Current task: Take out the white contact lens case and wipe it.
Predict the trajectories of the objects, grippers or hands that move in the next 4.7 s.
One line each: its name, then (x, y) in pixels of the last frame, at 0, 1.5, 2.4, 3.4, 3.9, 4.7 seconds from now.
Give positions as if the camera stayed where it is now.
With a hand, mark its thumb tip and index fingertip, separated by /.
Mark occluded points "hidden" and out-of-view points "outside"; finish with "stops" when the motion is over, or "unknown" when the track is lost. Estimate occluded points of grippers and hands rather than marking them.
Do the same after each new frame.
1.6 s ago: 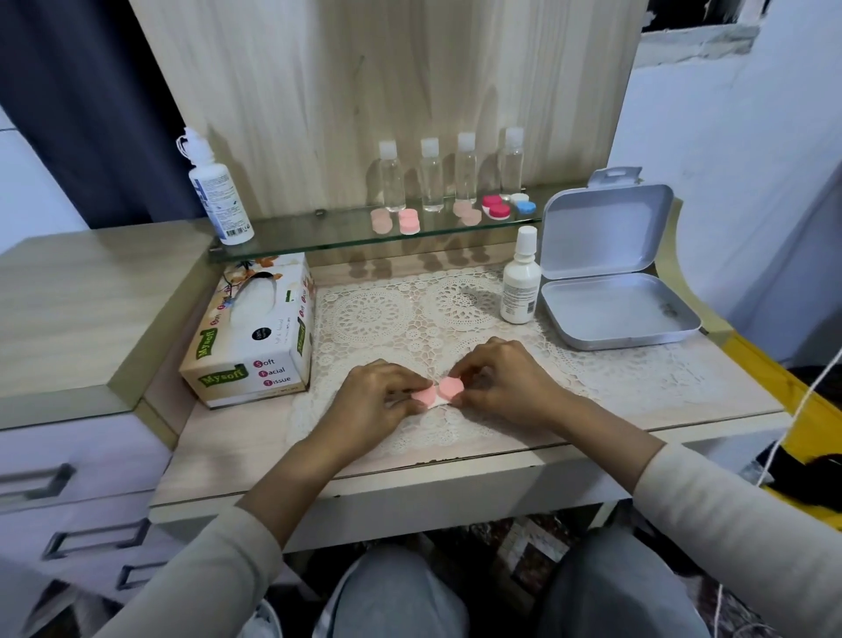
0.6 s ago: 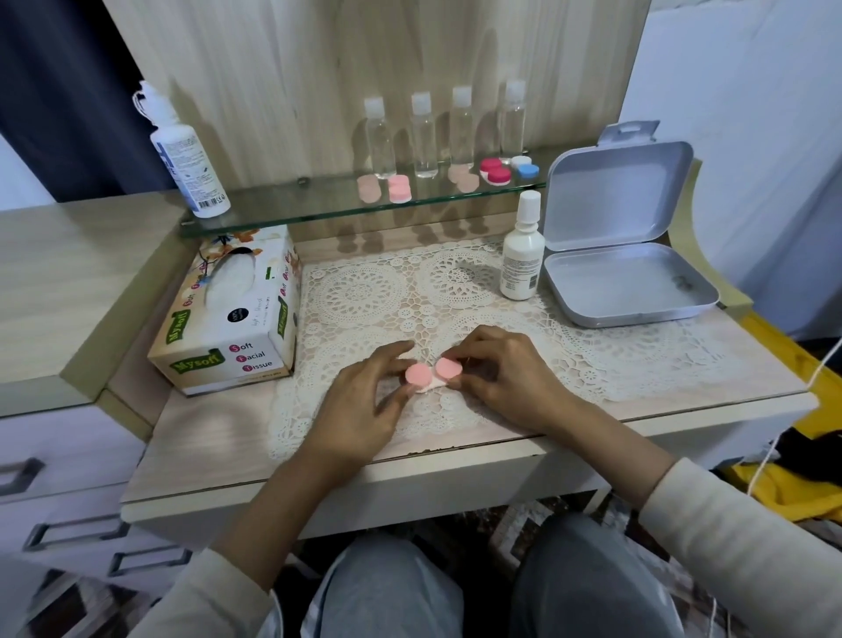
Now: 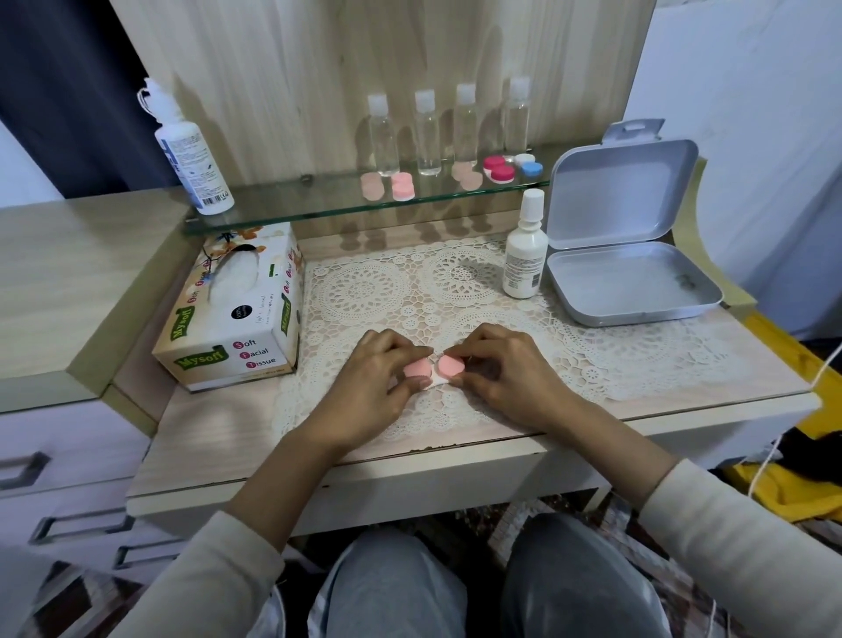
white contact lens case base: (435, 376) (436, 376) (436, 375) (437, 373) (525, 319) (617, 270)
pink lens case cap: (418, 368) (394, 384) stops
pink lens case cap: (450, 366) (452, 366) (453, 366) (485, 364) stops
left hand: (428, 373)/(435, 340) (431, 385)/(422, 362) (432, 385)/(421, 362) (430, 386)/(422, 362) (472, 348)/(458, 320) (551, 345)/(521, 298)
right hand: (447, 373)/(441, 350) (436, 385)/(450, 359) (436, 377)/(433, 353) (444, 380)/(442, 364) (536, 322)/(535, 298) (655, 268)/(636, 254)

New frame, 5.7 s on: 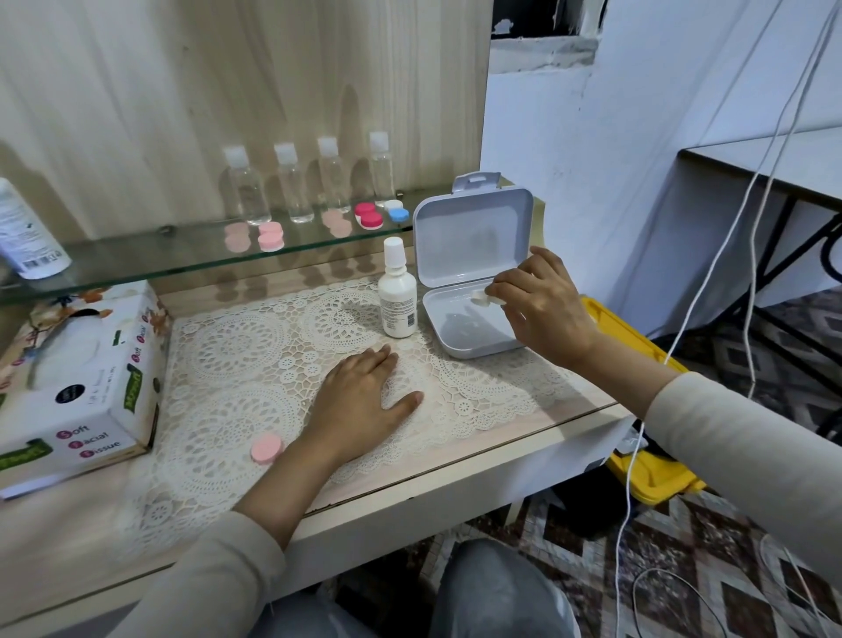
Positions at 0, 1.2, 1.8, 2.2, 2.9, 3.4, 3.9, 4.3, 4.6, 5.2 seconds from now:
white contact lens case base: (488, 297) (435, 308) (319, 423) (314, 435) stops
white facial tissue: hidden hidden hidden hidden (62, 340) (79, 337) (80, 339) (53, 341) (63, 275) (288, 348)
left hand: (423, 385)/(399, 339) (360, 398)/(339, 362) (268, 478)/(246, 404) (270, 464)/(240, 403) (60, 366)/(79, 354) (75, 364)/(89, 345) (68, 364)/(85, 371) (19, 306)/(27, 307) (39, 246)/(47, 250) (280, 348)/(279, 346)
right hand: (515, 288)/(496, 286) (449, 307)/(449, 288) (324, 422)/(325, 399) (312, 438)/(322, 403) (295, 380)/(280, 361) (293, 384)/(285, 361) (294, 385)/(286, 360) (293, 385)/(286, 361) (290, 370)/(289, 365) (295, 280)/(238, 346)

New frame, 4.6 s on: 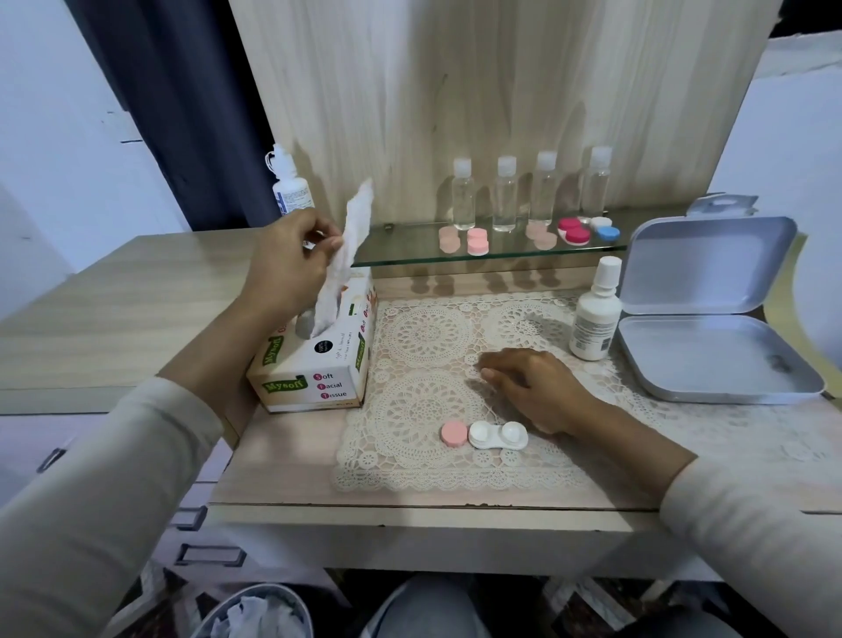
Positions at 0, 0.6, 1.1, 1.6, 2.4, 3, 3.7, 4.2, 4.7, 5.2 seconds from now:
white contact lens case base: (499, 435) (499, 435) (499, 435) (499, 435) (499, 435) (499, 435) (499, 435) (503, 424) (514, 423) (513, 425)
white facial tissue: (342, 257) (501, 348) (500, 370) (478, 360) (482, 368) (466, 397) (448, 382) (464, 416) (486, 424) (486, 419)
left hand: (335, 233)/(338, 237) (494, 347)/(493, 345) (475, 347)/(459, 365) (442, 338)/(443, 344) (466, 367)/(456, 308) (456, 358)/(436, 336) (448, 388)/(441, 352) (459, 412)/(466, 393) (492, 436)/(498, 418) (471, 435)/(486, 416)
right hand: (481, 367)/(476, 362) (530, 288)/(458, 337) (499, 356)/(480, 351) (493, 368)/(517, 281) (484, 375)/(491, 362) (488, 377)/(478, 345) (504, 391)/(495, 376) (507, 429)/(495, 411) (515, 434)/(518, 414) (517, 431)/(521, 413)

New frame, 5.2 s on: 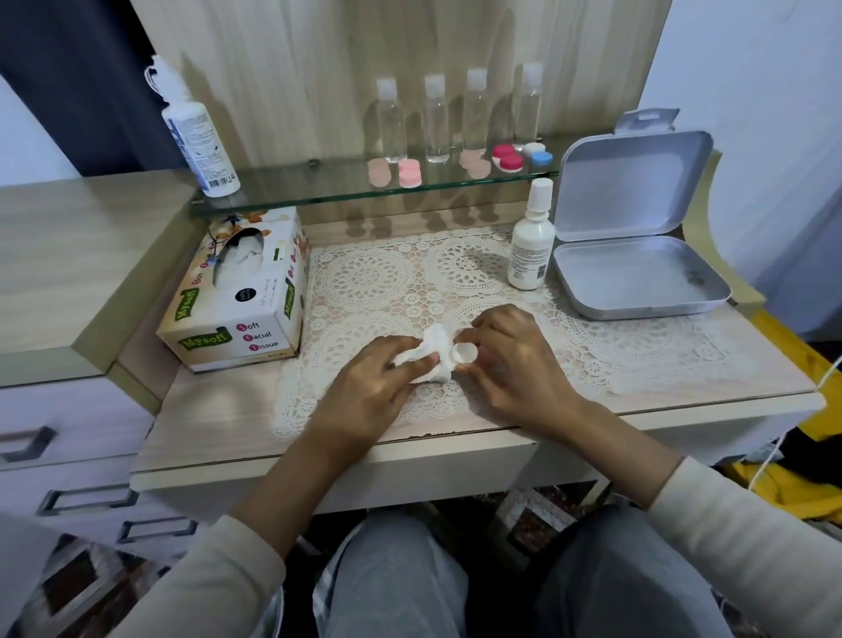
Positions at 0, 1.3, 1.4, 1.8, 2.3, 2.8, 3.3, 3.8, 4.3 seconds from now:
white contact lens case base: (454, 357) (454, 357) (454, 358) (449, 362) (447, 353) (456, 338) (444, 337) (421, 350) (435, 346)
white facial tissue: (426, 354) (427, 354) (427, 355) (419, 368) (397, 340) (437, 357) (444, 361) (501, 362) (459, 340)
left hand: (413, 371)/(427, 351) (420, 366)/(426, 349) (421, 369)/(429, 352) (418, 367)/(427, 356) (401, 345)/(401, 308) (438, 365)/(444, 343) (439, 363)/(436, 336) (423, 356)/(414, 315) (444, 362)/(435, 326)
right hand: (458, 363)/(461, 344) (454, 359)/(459, 343) (456, 362)/(459, 345) (451, 367)/(455, 349) (446, 364)/(460, 337) (470, 338)/(455, 313) (456, 362)/(456, 347) (509, 327)/(494, 315) (453, 341)/(462, 334)

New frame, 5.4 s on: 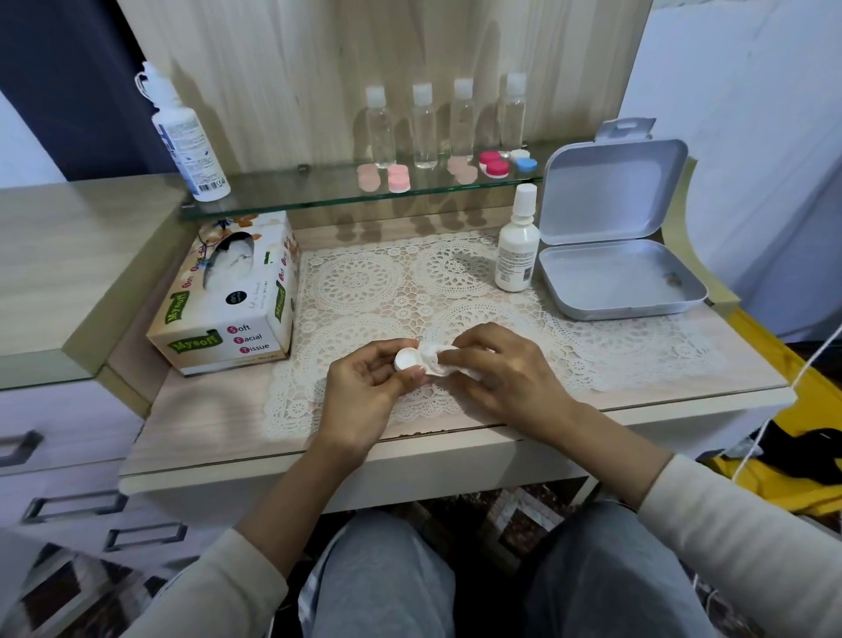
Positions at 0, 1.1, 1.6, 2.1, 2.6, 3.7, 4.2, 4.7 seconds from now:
white contact lens case base: (418, 359) (423, 359) (426, 357) (433, 342) (446, 349) (432, 362) (455, 323) (448, 315)
white facial tissue: (441, 355) (451, 354) (456, 355) (473, 339) (486, 349) (469, 343) (407, 350) (400, 348)
left hand: (423, 372)/(421, 345) (433, 375)/(424, 339) (437, 373)/(427, 335) (442, 350)/(427, 324) (433, 333)/(435, 349) (440, 340)/(450, 313) (391, 314)/(389, 313) (386, 326)/(387, 308)
right hand: (438, 375)/(440, 353) (444, 366)/(444, 353) (445, 363)/(453, 352) (471, 345)/(465, 325) (457, 352)/(467, 331) (442, 370)/(439, 330) (465, 336)/(466, 298) (458, 330)/(463, 297)

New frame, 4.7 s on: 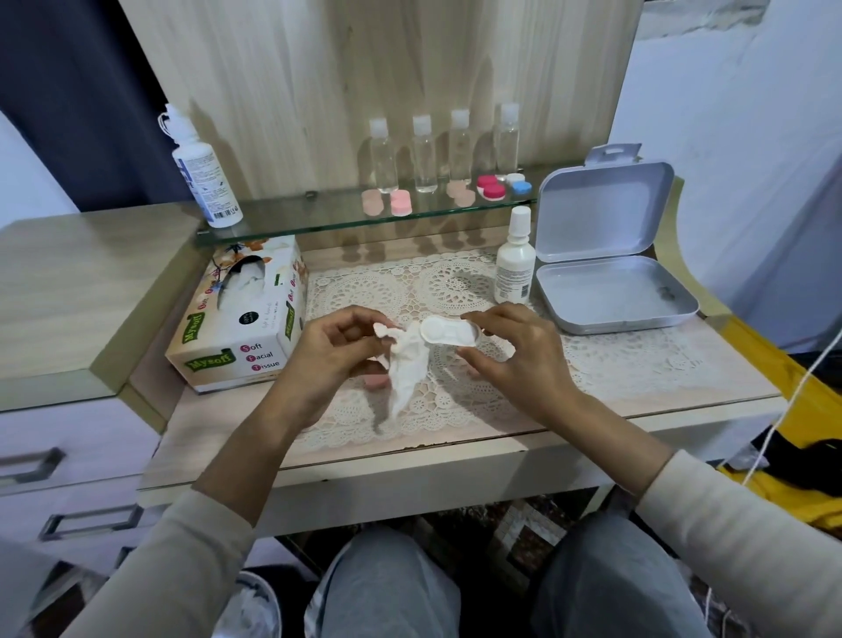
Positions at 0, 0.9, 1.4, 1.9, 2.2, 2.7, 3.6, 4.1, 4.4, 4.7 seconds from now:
white contact lens case base: (449, 332) (444, 353) (442, 359) (448, 365) (448, 365) (446, 361) (414, 345) stops
white facial tissue: (404, 363) (417, 381) (409, 390) (411, 389) (414, 387) (408, 391) (451, 358) (463, 394) (456, 392) (446, 378)
left hand: (390, 342)/(391, 325) (420, 362)/(419, 343) (411, 376)/(416, 349) (412, 371)/(420, 351) (421, 369)/(421, 354) (410, 376)/(417, 353) (411, 361)/(411, 333) (405, 353)/(411, 329) (411, 354)/(419, 331) (419, 356)/(426, 327)
right hand: (458, 345)/(463, 314) (452, 362)/(443, 335) (443, 371)/(440, 337) (449, 379)/(447, 344) (448, 379)/(446, 346) (445, 372)/(442, 340) (472, 331)/(477, 329) (454, 357)/(458, 336) (441, 354)/(442, 327) (441, 342)/(451, 342)

